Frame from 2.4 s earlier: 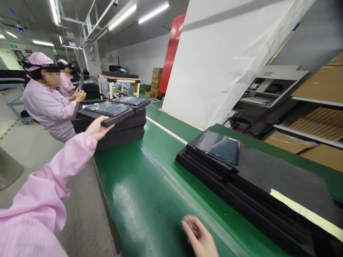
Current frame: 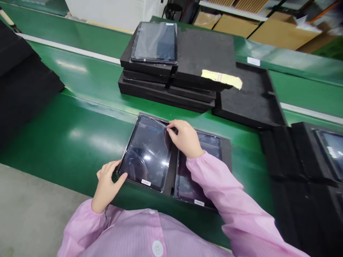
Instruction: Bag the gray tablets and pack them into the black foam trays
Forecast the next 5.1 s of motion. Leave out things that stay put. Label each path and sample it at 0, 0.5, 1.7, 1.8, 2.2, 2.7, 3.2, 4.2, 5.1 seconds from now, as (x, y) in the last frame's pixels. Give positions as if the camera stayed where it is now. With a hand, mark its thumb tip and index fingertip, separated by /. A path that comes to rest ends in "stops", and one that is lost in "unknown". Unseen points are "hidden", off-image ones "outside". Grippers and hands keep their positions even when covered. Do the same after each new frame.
gray tablet in clear film: (198, 171) (198, 171) (198, 171) (198, 171) (198, 171) (198, 171) (198, 171) (209, 177) (145, 151)
left hand: (123, 172)/(122, 162) (124, 170)/(124, 160) (177, 187)/(172, 163) (178, 188)/(171, 162) (176, 186)/(169, 160) (180, 188)/(170, 160) (180, 188)/(170, 159) (138, 149)/(121, 133) (138, 149)/(132, 143)
right hand: (169, 130)/(166, 130) outside (215, 153)/(210, 151) (201, 175)/(194, 171) (197, 162)/(190, 146) (225, 152)/(225, 155) (262, 143)/(261, 126) (235, 190)/(231, 176) (159, 165)/(164, 151)

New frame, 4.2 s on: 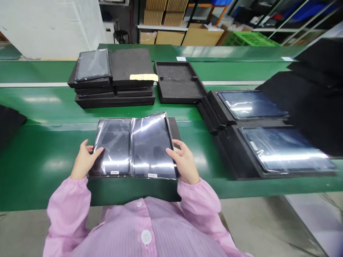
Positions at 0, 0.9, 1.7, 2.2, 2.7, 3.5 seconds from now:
gray tablet in clear film: (113, 147) hidden (135, 127) (131, 135) (132, 138) (145, 144)
gray tablet in clear film: (153, 147) (111, 148) (134, 134) (129, 142) (126, 141) (138, 146)
left hand: (103, 147)/(89, 141) (101, 146)/(99, 145) (117, 145)/(105, 140) (77, 129)/(93, 123) (105, 82)/(125, 103) (122, 92)/(138, 109)
right hand: (166, 148)/(171, 142) (123, 154)/(127, 143) (139, 134)/(141, 135) (150, 160)/(140, 137) (137, 181)/(133, 134) (148, 170)/(145, 136)

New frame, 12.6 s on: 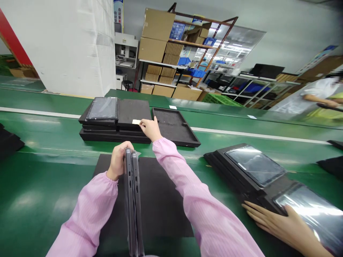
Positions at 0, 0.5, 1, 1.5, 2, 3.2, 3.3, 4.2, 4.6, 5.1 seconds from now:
gray tablet in clear film: (137, 200) (145, 204) (152, 210) (152, 212) (157, 218) (160, 222) (159, 220) (159, 224) (159, 225) (160, 209)
gray tablet in clear film: (130, 201) (136, 206) (141, 211) (142, 212) (144, 215) (147, 219) (146, 217) (147, 221) (147, 222) (147, 207)
left hand: (123, 145)/(130, 157) (130, 150)/(134, 160) (133, 157)/(137, 165) (133, 162)/(138, 168) (137, 179)/(140, 180) (140, 186)/(141, 182) (141, 185)/(141, 182) (141, 184)/(141, 182) (141, 184)/(142, 183) (131, 166)/(136, 163)
right hand: (140, 125)/(139, 127) (150, 162)/(147, 170) (156, 169)/(156, 180) (159, 168)/(158, 180) (159, 196)/(160, 209) (153, 196)/(161, 188) (157, 198)/(162, 186) (166, 212)/(168, 224) (166, 211)/(169, 223) (153, 221)/(145, 175)

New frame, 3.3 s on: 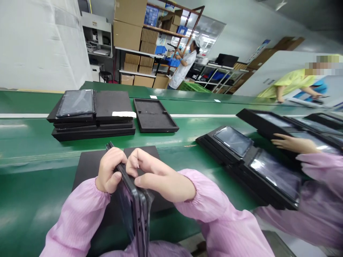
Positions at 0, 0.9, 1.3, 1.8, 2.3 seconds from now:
gray tablet in clear film: (142, 201) (142, 205) (142, 205) (143, 191) (142, 165)
gray tablet in clear film: (130, 202) (131, 205) (131, 206) (130, 193) (98, 179)
left hand: (121, 174)/(125, 171) (121, 173)/(125, 172) (122, 173)/(125, 172) (112, 158)/(119, 154) (74, 141)/(81, 146)
right hand: (136, 182)/(140, 170) (145, 192)/(147, 202) (145, 192)/(148, 201) (135, 203)/(127, 164) (159, 160)/(156, 159)

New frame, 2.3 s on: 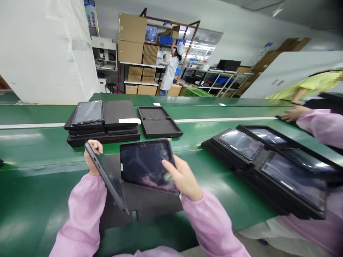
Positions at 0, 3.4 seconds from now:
yellow sticker sheet: (130, 121) (132, 143)
right hand: (163, 160)/(160, 161) (141, 134)/(143, 134)

